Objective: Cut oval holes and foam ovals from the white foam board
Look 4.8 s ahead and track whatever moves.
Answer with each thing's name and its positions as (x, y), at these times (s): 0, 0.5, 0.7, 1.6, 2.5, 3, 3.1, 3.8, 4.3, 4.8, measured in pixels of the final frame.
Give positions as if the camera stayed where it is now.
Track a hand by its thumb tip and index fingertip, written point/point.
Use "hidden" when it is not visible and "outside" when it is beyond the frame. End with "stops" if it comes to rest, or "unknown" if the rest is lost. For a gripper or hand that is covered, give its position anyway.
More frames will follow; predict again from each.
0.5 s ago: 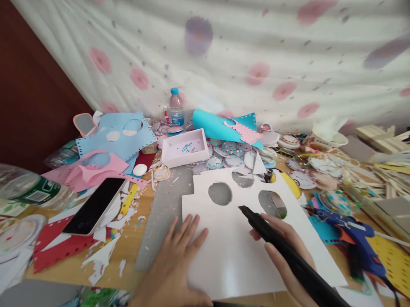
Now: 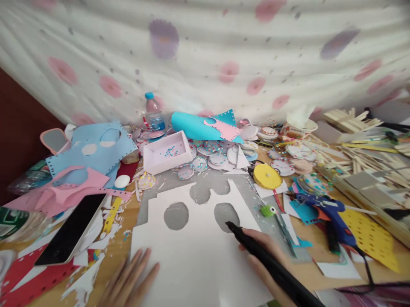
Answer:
black utility knife: (269, 263) (293, 223) (308, 225) (242, 237) (232, 246) (228, 260) (228, 259) (229, 258) (227, 261) (225, 265)
right hand: (251, 250)/(246, 232) (272, 210)/(271, 196) (281, 209)/(280, 193) (215, 221)/(218, 214) (205, 230)/(205, 224) (206, 235)/(206, 227) (206, 234)/(206, 228) (206, 231)/(206, 227) (206, 237)/(202, 232) (207, 241)/(203, 236)

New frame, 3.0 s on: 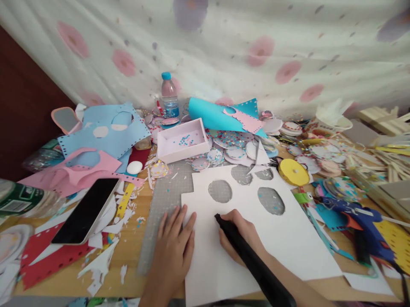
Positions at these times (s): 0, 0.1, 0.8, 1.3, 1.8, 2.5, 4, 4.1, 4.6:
black utility knife: (250, 259) (250, 258) (250, 257) (248, 260) (247, 264) (255, 264) (245, 266) stops
right hand: (223, 230)/(224, 222) (224, 229)/(225, 223) (224, 227)/(224, 222) (223, 233)/(220, 227) (225, 236)/(222, 231) (225, 237)/(225, 229) (226, 240)/(222, 234) (225, 239)/(221, 232) (225, 239)/(221, 236)

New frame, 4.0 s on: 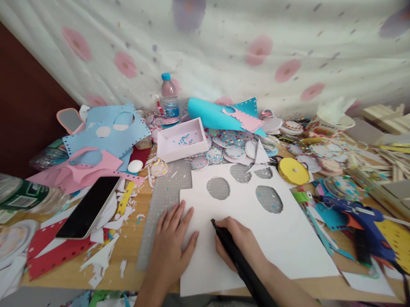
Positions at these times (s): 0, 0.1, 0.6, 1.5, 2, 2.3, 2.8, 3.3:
black utility knife: (241, 263) (240, 263) (239, 265) (281, 269) (245, 265) (240, 264) (236, 263) (235, 262)
right hand: (223, 237)/(219, 231) (222, 236)/(218, 229) (222, 236)/(218, 233) (257, 248)/(261, 240) (220, 231)/(221, 224) (219, 231)/(219, 225) (219, 233)/(217, 229) (219, 234)/(216, 229)

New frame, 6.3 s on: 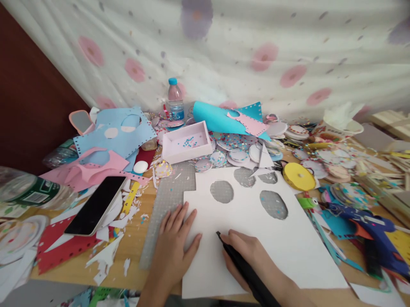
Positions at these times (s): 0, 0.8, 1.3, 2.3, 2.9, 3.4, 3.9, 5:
black utility knife: (247, 271) (253, 274) (264, 277) hidden (305, 245) (287, 277) (285, 292) (293, 287)
white foam board with oval holes: (250, 232) (250, 232) (251, 232) (247, 244) (247, 244) (254, 239) (254, 239) hidden
left hand: (195, 233)/(197, 211) (195, 233)/(197, 212) (195, 233)/(198, 211) (202, 251)/(203, 220) (205, 254)/(206, 213) (228, 288)/(211, 222) (226, 286)/(211, 221) unknown
right hand: (229, 250)/(221, 248) (236, 255)/(227, 257) (241, 258)/(227, 256) unknown

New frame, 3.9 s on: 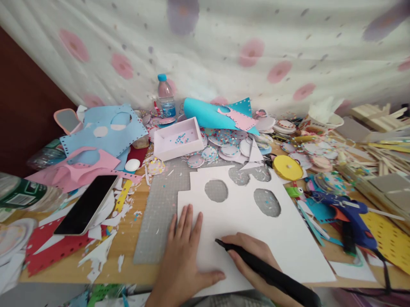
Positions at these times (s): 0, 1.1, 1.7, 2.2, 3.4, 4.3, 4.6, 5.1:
black utility knife: (269, 273) (277, 268) (277, 259) (278, 248) (270, 223) (305, 213) (275, 248) (242, 257)
right hand: (232, 254)/(222, 246) (243, 268)/(227, 256) (251, 276)/(232, 256) (256, 264)/(236, 250) (256, 244)/(240, 239) (259, 203)/(258, 196) (233, 224)/(236, 217) (215, 229)/(217, 225)

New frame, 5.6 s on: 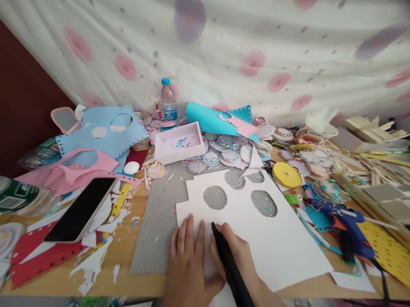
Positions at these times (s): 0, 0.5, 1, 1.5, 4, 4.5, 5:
black utility knife: (231, 267) (226, 269) (226, 270) (225, 273) hidden (350, 237) hidden
white foam board with oval holes: (243, 234) (242, 234) (243, 234) (243, 234) (239, 250) (218, 250) (222, 252)
left hand: (213, 266)/(206, 223) (209, 261)/(207, 223) (207, 257)/(205, 224) (204, 255)/(204, 223) (206, 232)/(199, 208) (209, 265)/(217, 220) (230, 287)/(235, 236)
right hand: (214, 240)/(213, 238) (215, 244)/(212, 243) (216, 247)/(211, 241) (215, 250)/(211, 244) unknown

